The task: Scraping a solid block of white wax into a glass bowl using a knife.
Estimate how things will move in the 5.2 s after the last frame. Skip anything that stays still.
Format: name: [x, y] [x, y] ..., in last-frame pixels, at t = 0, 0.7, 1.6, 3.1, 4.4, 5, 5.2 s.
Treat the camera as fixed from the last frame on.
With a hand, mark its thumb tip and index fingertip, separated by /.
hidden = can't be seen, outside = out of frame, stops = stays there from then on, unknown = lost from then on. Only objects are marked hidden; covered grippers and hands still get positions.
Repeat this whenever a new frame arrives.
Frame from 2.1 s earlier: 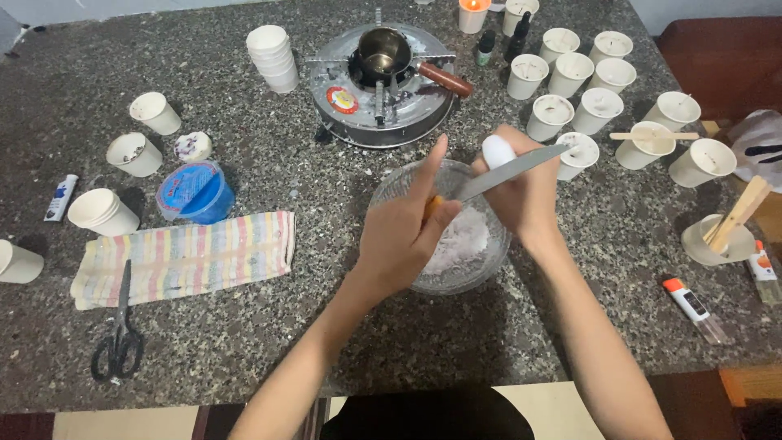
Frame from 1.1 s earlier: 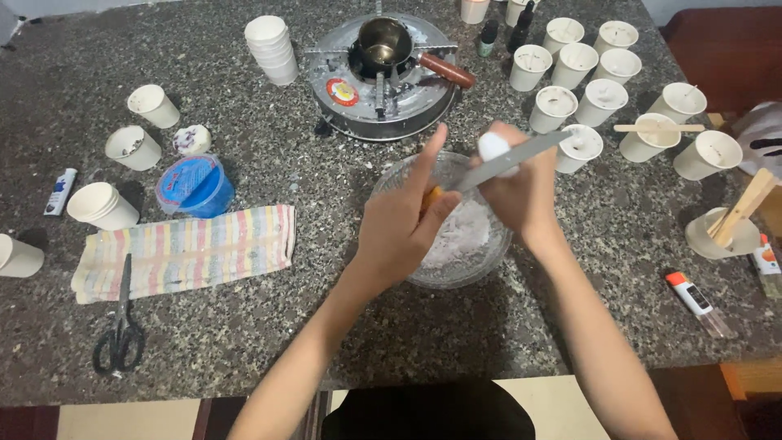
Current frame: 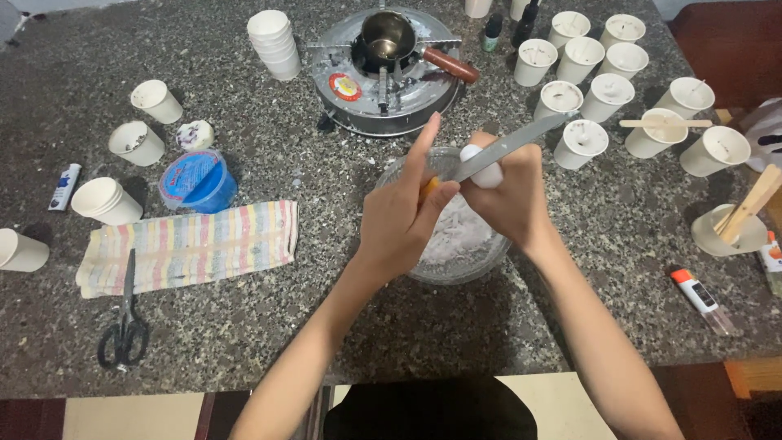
knife with orange handle: [491, 153] [500, 166] [497, 159] [492, 159] [472, 151] [483, 157] [484, 158]
white wax block: [481, 167] [495, 149] [497, 149] [482, 174] [503, 140] [502, 146] [504, 147]
left hand: [454, 184]/[433, 116] [462, 193]/[447, 123] [456, 189]/[440, 120] [459, 185]/[430, 201] [449, 179]/[414, 202] [457, 187]/[422, 206] [457, 187]/[422, 205]
right hand: [454, 162]/[476, 182] [471, 153]/[479, 171] [463, 174]/[472, 168] [452, 182]/[469, 198] [471, 150]/[479, 166] [465, 150]/[471, 157] [464, 145]/[471, 152]

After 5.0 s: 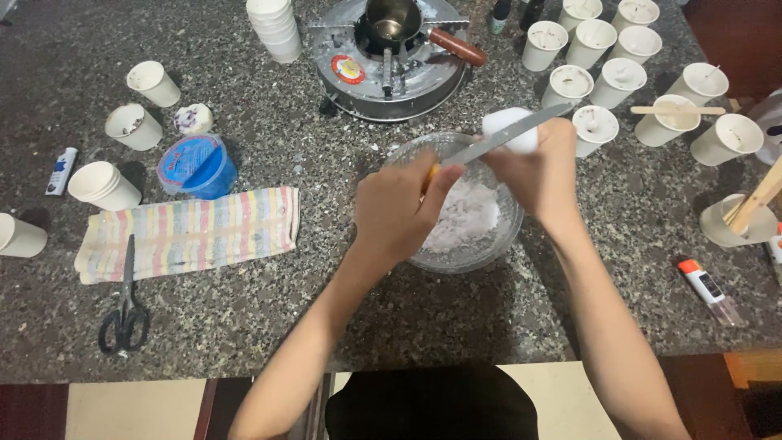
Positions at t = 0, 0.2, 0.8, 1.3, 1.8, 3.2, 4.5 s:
knife with orange handle: [491, 142] [493, 142] [495, 142] [494, 144] [505, 151] [493, 138] [496, 126]
white wax block: [511, 131] [512, 131] [497, 142] [490, 150] [514, 138] [472, 166] [489, 154]
right hand: [472, 134]/[479, 142] [472, 130]/[478, 137] [452, 144]/[473, 158] [454, 156]/[477, 172] [474, 156]/[487, 160] [439, 170]/[475, 175] [467, 145]/[491, 151]

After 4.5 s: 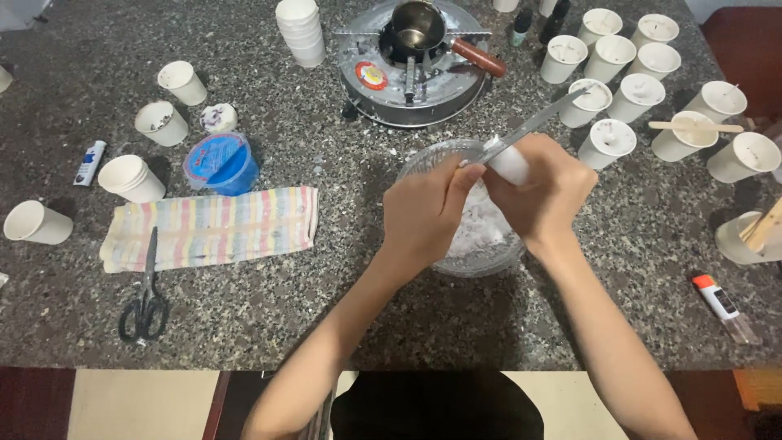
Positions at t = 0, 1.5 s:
right hand: [485, 151]/[509, 158] [457, 171]/[481, 185]

